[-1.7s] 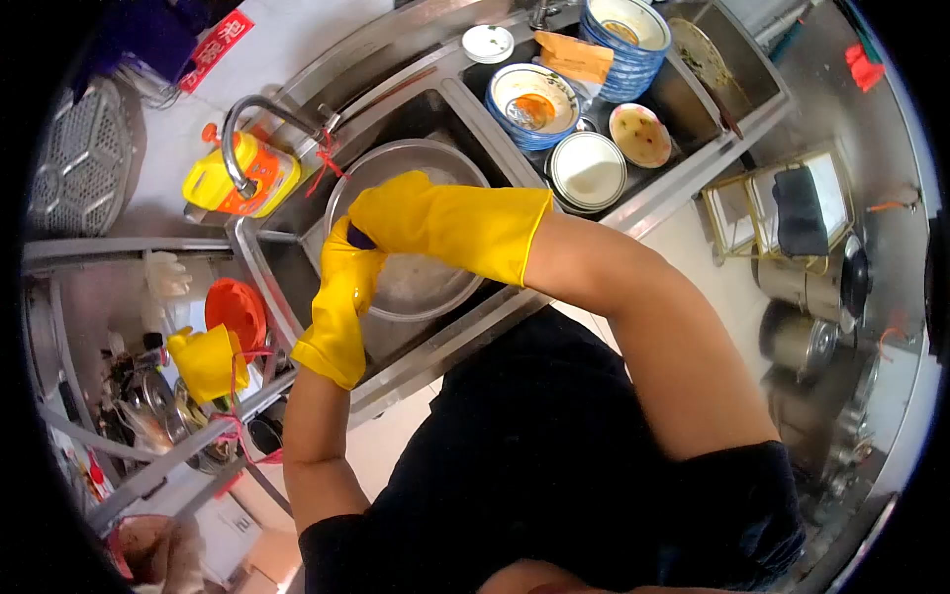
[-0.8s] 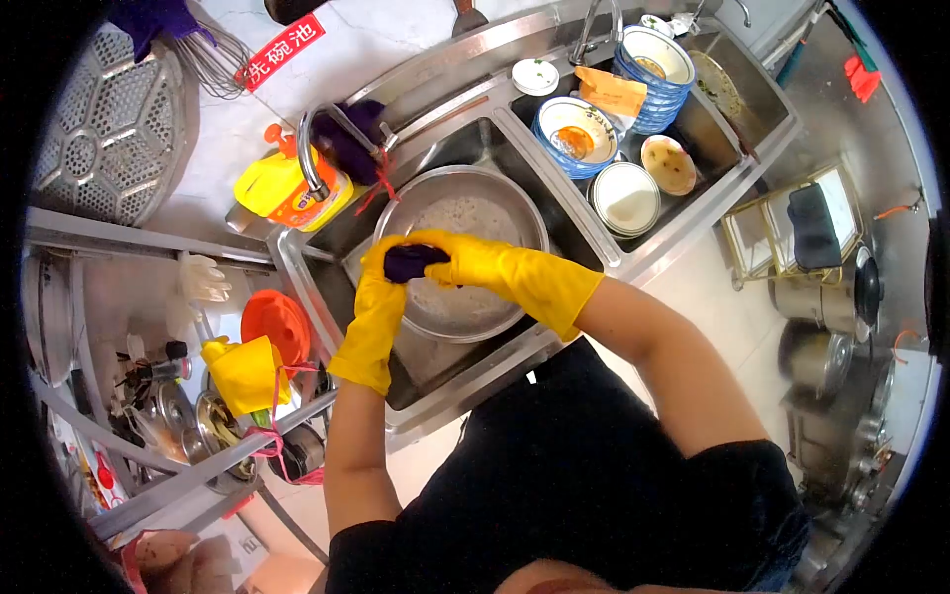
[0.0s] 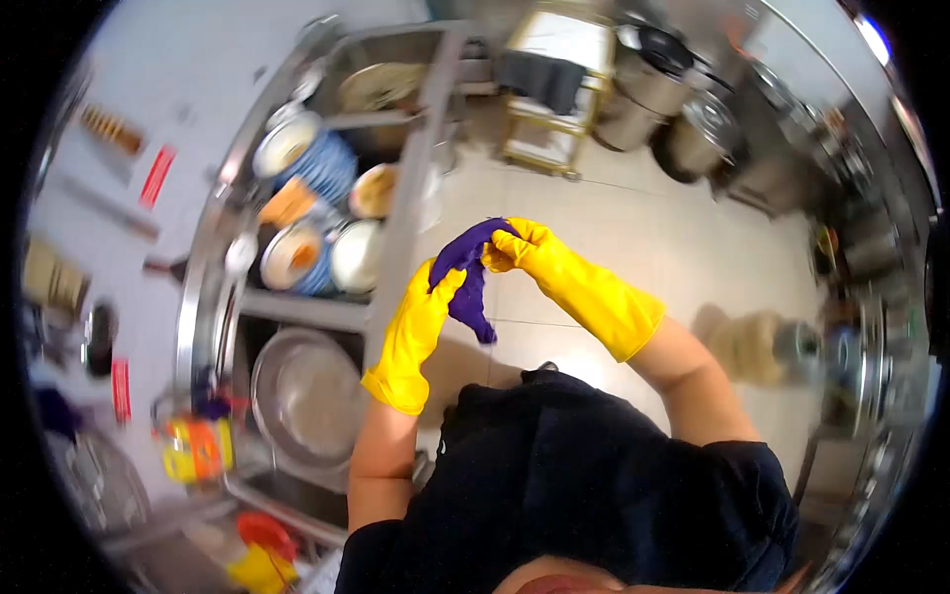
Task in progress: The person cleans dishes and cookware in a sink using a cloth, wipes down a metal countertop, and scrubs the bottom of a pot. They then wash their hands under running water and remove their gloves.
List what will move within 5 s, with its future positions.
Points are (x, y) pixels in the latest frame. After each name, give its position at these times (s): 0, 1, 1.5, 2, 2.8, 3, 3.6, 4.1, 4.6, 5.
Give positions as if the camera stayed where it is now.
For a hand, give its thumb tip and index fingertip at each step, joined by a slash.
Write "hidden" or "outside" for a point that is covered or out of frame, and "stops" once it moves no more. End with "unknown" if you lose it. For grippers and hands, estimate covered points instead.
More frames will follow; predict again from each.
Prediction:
purple cloth: (468, 270) (807, 189) (829, 192) (834, 146) (806, 132) (810, 135) (826, 157) (809, 128) (834, 156) (819, 130)
left hand: (457, 271)/(462, 263) (794, 184)/(798, 182) (819, 185)/(815, 183) (828, 138)/(826, 138) (803, 134)/(800, 127) stops
right hand: (495, 236)/(484, 243) (820, 190)/(811, 193) (842, 192)/(836, 197) (842, 149)/(839, 152) (804, 133)/(806, 128) (810, 137)/(811, 132) (829, 163)/(829, 161) (809, 135)/(807, 130) (833, 157)/(835, 155) (818, 130)/(818, 126)

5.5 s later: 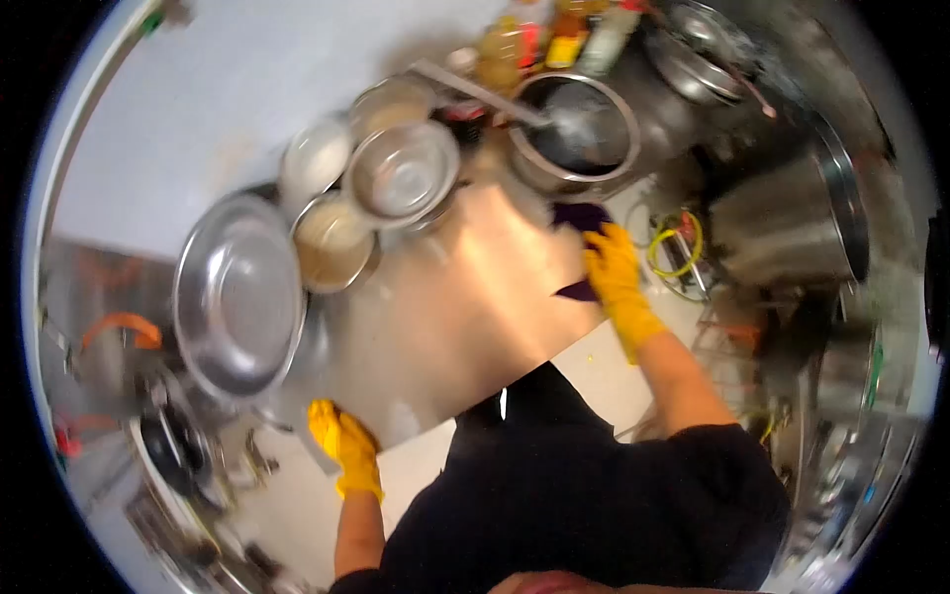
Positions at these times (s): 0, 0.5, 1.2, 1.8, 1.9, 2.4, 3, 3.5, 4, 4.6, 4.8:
purple cloth: (580, 238) (404, 332) (327, 462) (606, 252) (612, 261) (415, 411) (315, 501) (279, 557) outside outside outside
left hand: (343, 417)/(330, 400) (334, 425)/(321, 409) (312, 504)/(312, 489) (409, 463)/(406, 446) (401, 470)/(398, 455) (384, 571)/(382, 563) outside outside outside outside outside
right hand: (591, 254)/(592, 236) (403, 365)/(386, 338) (358, 466)/(344, 465) (621, 275)/(617, 258) (622, 293)/(619, 276) (444, 433)/(421, 437) (304, 512)/(298, 506) (277, 561)/(277, 561) outside outside outside

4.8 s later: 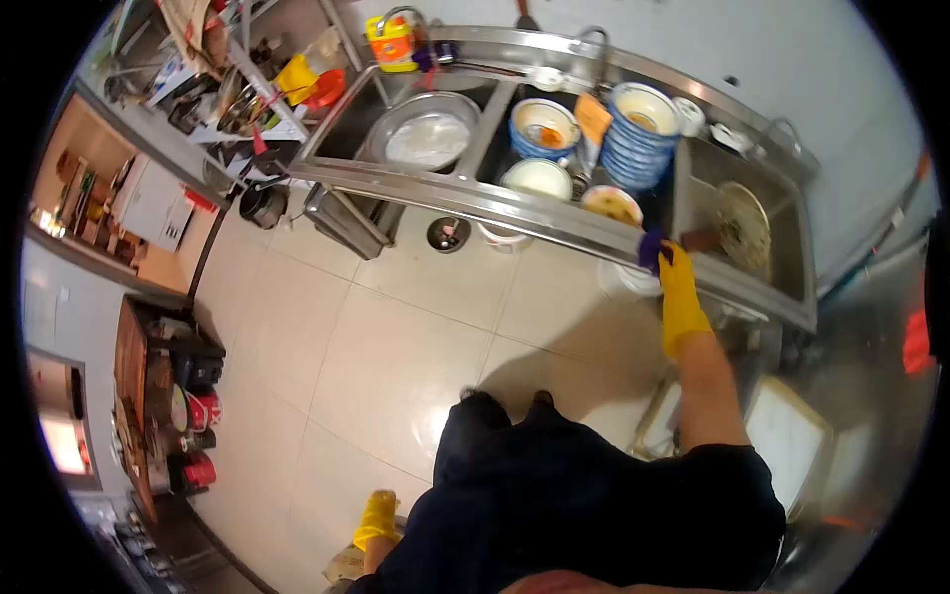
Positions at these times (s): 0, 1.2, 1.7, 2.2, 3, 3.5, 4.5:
purple cloth: (652, 249) (310, 160) (326, 125) (418, 129) (390, 134) (419, 145) (411, 144)
left hand: (401, 491)/(398, 495) (291, 271)/(294, 274) (278, 206)/(281, 206) (321, 124)/(331, 129) (391, 128)/(401, 137) (390, 138)/(393, 148) (389, 144)/(394, 154)
right hand: (661, 256)/(662, 242) (312, 177)/(306, 168) (330, 126)/(328, 116) (423, 131)/(432, 118) (381, 129)/(385, 126) (435, 137)/(436, 137) (429, 136)/(435, 133)

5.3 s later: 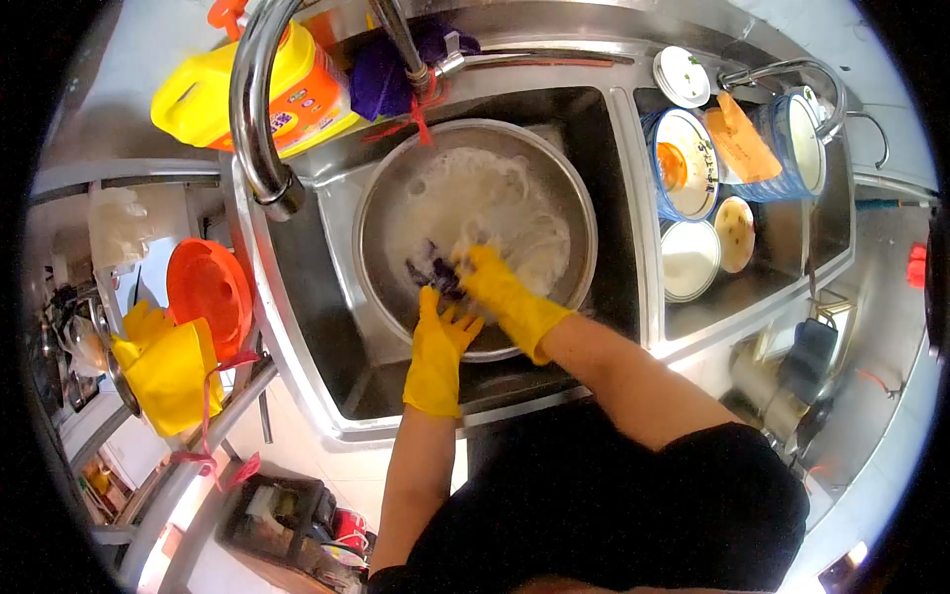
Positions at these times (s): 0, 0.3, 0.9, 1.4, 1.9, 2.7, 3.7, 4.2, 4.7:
purple cloth: (441, 276) (438, 302) (441, 307) (445, 290) (474, 272) (433, 287) (434, 311) (434, 309) (432, 288)
left hand: (425, 288)/(446, 283) (428, 291)/(442, 277) (421, 300)/(442, 286) (423, 293)/(443, 291) (444, 293)/(448, 290) (415, 302)/(417, 295) (411, 298)/(432, 286) (428, 296)/(440, 280) (420, 297)/(427, 278)
right hand: (458, 266)/(457, 254) (425, 307)/(421, 292) (426, 336)/(432, 325) (458, 278)/(458, 260) (480, 228)/(477, 217) (468, 267)/(459, 245) (425, 327)/(421, 316) (412, 312)/(411, 300) (469, 308)/(454, 287)

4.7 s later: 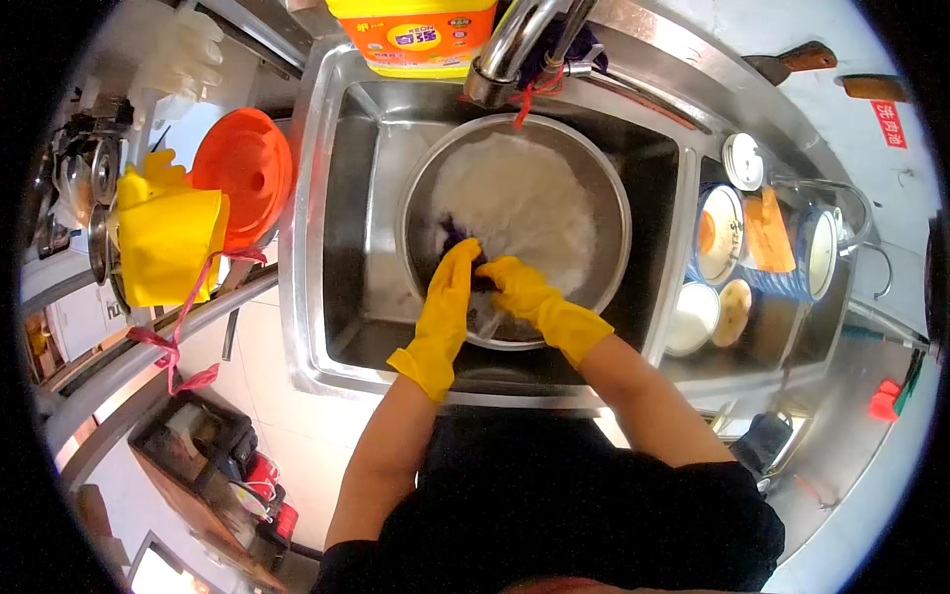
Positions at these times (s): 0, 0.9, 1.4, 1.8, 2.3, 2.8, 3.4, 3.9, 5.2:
purple cloth: (468, 258) (488, 289) (492, 334) (484, 280) (520, 350) (494, 251) (520, 289) (530, 414) (516, 325)
left hand: (465, 260)/(473, 246) (482, 261)/(497, 244) (556, 356)/(561, 324) (480, 229)/(492, 219) (505, 385)/(571, 402) (526, 281)/(520, 241) (506, 350)/(534, 289) (528, 461)/(596, 459) (520, 389)/(534, 380)
right hand: (489, 291)/(481, 267) (530, 308)/(474, 284) (464, 412)/(459, 398) (477, 397)/(468, 389) (507, 382)/(499, 378) (521, 328)/(510, 305) (539, 334)/(538, 292) (485, 414)/(490, 412) (535, 325)/(516, 276)

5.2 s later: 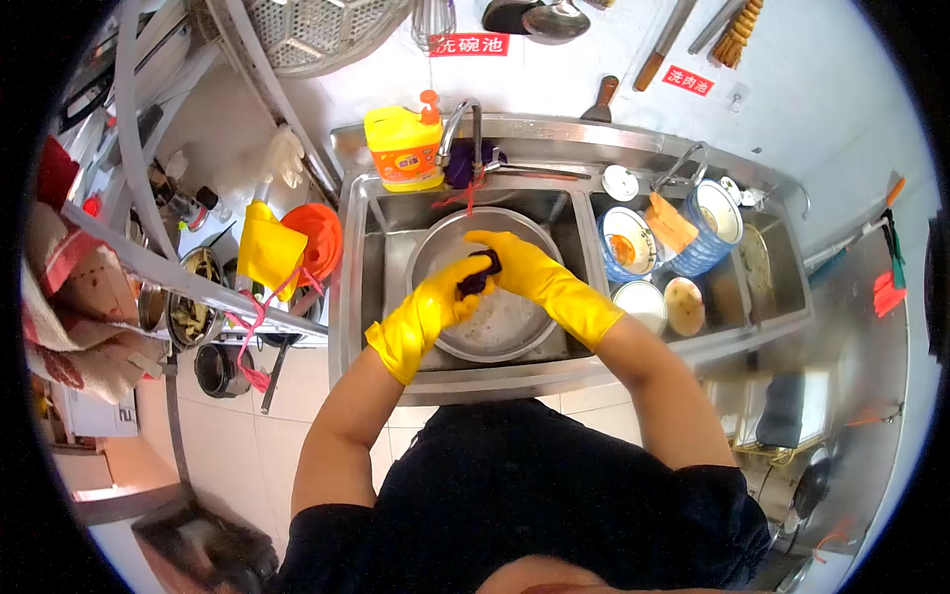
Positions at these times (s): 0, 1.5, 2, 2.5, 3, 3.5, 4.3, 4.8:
purple cloth: (478, 275) (398, 344) stops
purple cloth: (469, 162) (469, 162) (469, 162) (473, 159) (447, 177) (463, 320) (571, 312) outside
left hand: (477, 269)/(485, 271) (351, 384)/(340, 367) (340, 385)/(331, 376) (341, 401)/(334, 393) (337, 374)/(331, 363) (377, 256)/(389, 204) (599, 356)/(684, 318) outside
right hand: (487, 268)/(468, 239) (451, 207)/(455, 186) (457, 181)/(452, 190) (446, 171)/(442, 184) (476, 142)/(461, 167) (456, 189)/(478, 230) (513, 273)/(524, 220) outside

